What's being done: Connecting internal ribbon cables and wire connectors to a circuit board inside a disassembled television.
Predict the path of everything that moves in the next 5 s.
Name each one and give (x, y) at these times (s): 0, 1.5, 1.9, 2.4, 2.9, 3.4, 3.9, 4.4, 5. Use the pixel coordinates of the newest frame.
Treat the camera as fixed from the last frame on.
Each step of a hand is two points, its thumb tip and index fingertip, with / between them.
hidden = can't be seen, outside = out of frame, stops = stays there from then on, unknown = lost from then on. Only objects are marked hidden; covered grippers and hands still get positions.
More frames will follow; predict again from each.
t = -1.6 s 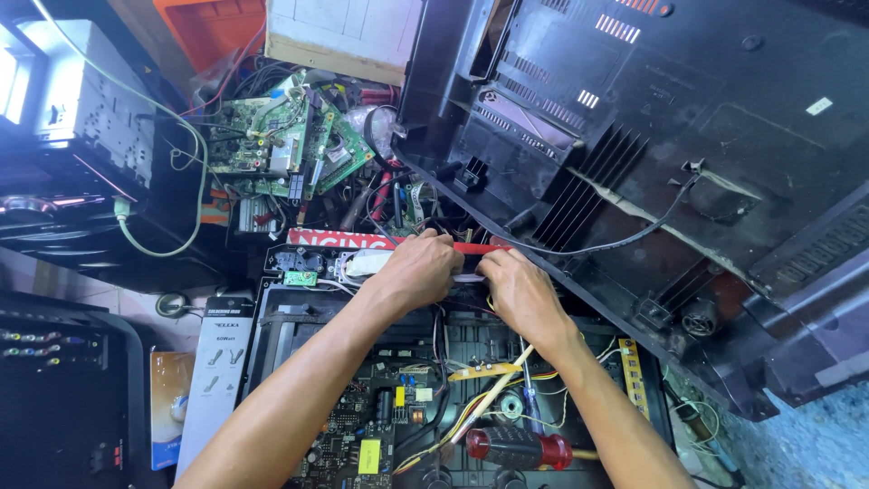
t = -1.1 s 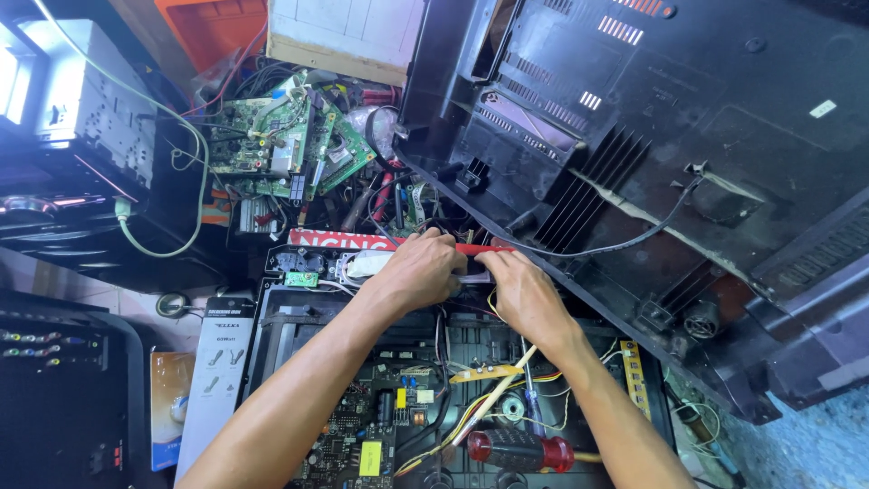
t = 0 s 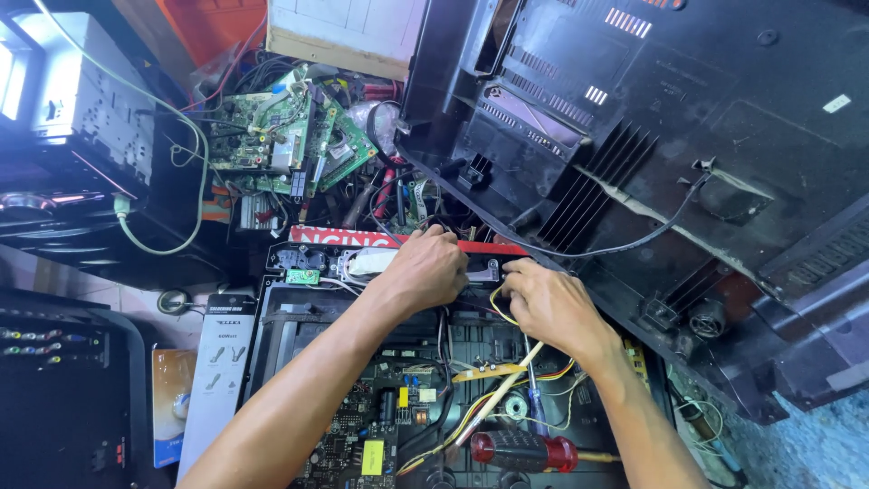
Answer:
left hand: (462, 277)/(454, 276) (466, 289)/(466, 284) (468, 292)/(467, 282) (463, 289)/(468, 281) (441, 273)/(444, 254) (442, 271)/(447, 267) (447, 263)/(448, 263) (451, 279)/(446, 262) (448, 274)/(446, 264)
right hand: (514, 294)/(505, 295) (514, 292)/(496, 285) (511, 283)/(499, 275) (508, 280)/(491, 269) (497, 281)/(493, 276) (491, 276)/(492, 279) stops

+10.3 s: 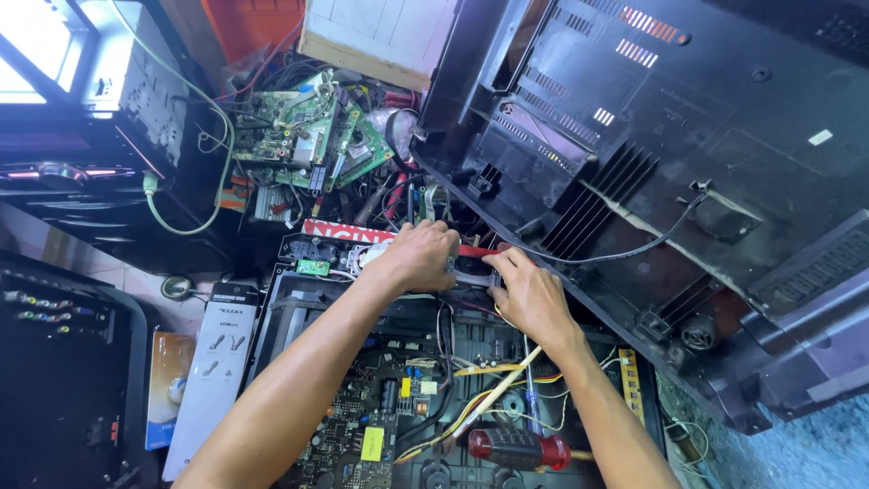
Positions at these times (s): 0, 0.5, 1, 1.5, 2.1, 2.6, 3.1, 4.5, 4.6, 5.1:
left hand: (456, 281)/(450, 252) (449, 278)/(450, 254) (447, 268)/(451, 260) (451, 265)/(455, 264) (457, 265)/(453, 266) (465, 284)/(460, 278) (466, 281)/(453, 286) (468, 268)/(457, 273) (468, 266)/(457, 270) (467, 261)/(459, 267)
right hand: (494, 291)/(485, 263) (493, 289)/(487, 268) (500, 277)/(488, 274) (507, 275)/(486, 268) (492, 280)/(485, 272) (503, 275)/(486, 272) (507, 272)/(486, 260) (496, 280)/(485, 271) stops

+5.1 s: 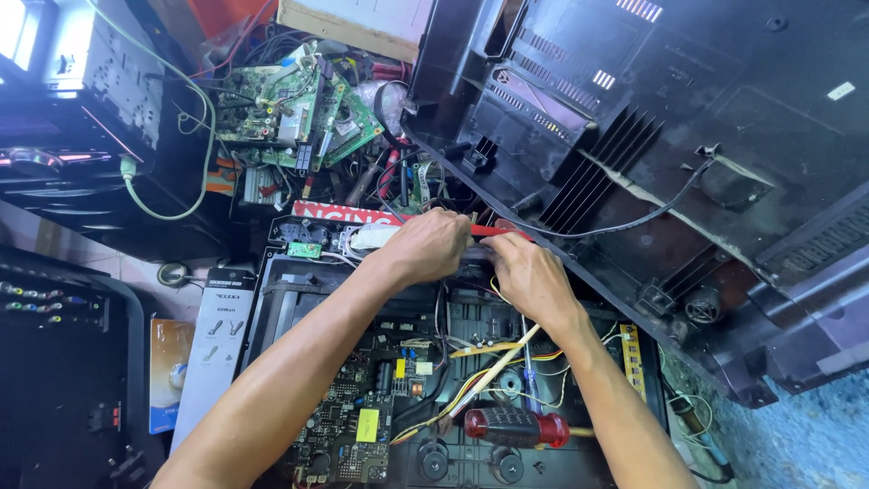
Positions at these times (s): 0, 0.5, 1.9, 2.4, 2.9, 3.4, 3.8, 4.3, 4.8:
left hand: (464, 242)/(456, 249) (468, 247)/(467, 240) (463, 238)/(469, 233) (459, 252)/(463, 243) (455, 255)/(457, 249) (457, 254)/(461, 249) (458, 253)/(458, 251) (454, 257)/(450, 256) (451, 249)/(450, 251)

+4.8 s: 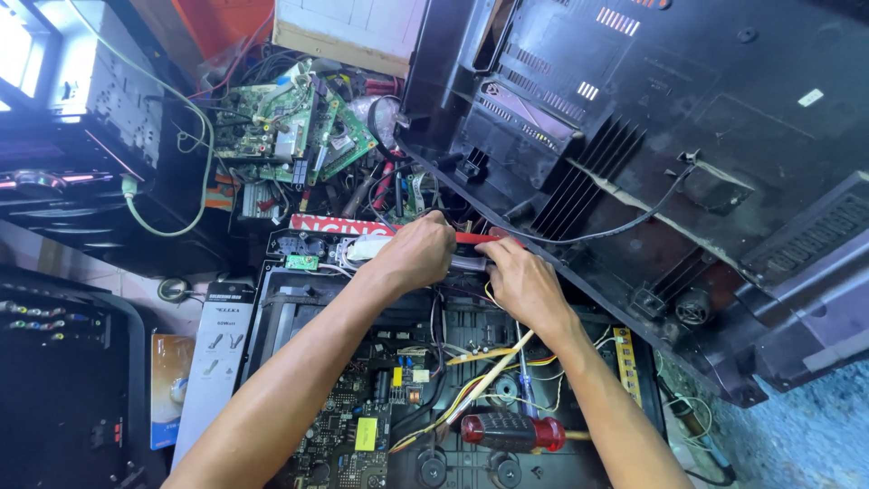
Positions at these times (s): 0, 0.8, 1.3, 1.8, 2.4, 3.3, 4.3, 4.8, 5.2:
translucent plastic light-guide bracket: (467, 262) (468, 264) (477, 260) (482, 247) (487, 242) (480, 241) (508, 245) (528, 270) (524, 270)
left hand: (445, 256)/(444, 258) (449, 243)/(456, 240) (472, 241)/(479, 231) (461, 264)/(464, 249) (468, 262)/(469, 257) (463, 252)/(466, 238) (487, 254)/(492, 229) (499, 273)/(507, 241) (500, 272)/(509, 237)
right hand: (491, 269)/(476, 250) (484, 269)/(474, 261) (473, 272)/(474, 257) (480, 267)/(487, 257) (475, 255)/(479, 247) (477, 253)/(476, 232) (492, 250)/(520, 224) (499, 288)/(542, 253) (505, 285)/(574, 265)

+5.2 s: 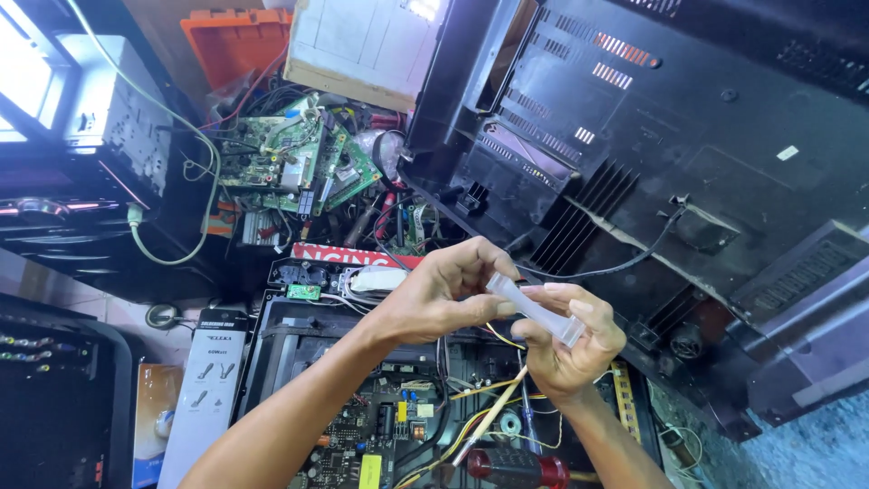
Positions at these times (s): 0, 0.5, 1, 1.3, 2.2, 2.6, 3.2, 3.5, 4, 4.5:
translucent plastic light-guide bracket: (534, 308) (534, 310) (530, 313) (535, 305) (528, 293) (526, 291) (523, 291) (525, 290) (522, 288) (530, 290)
left hand: (510, 310)/(519, 277) (514, 312)/(521, 279) (512, 310)/(521, 280) (518, 304)/(524, 280) (504, 276)/(494, 327) (503, 270)/(490, 322) (501, 271)/(494, 318) (500, 274)/(495, 318) (500, 272)/(492, 316) (509, 289)/(509, 298)
right hand: (514, 323)/(581, 305) (512, 321)/(583, 300) (509, 322)/(581, 306) (515, 322)/(581, 292) (547, 297)/(572, 264) (541, 298)/(568, 265) (539, 298)/(565, 267) (537, 295)/(564, 265) stops

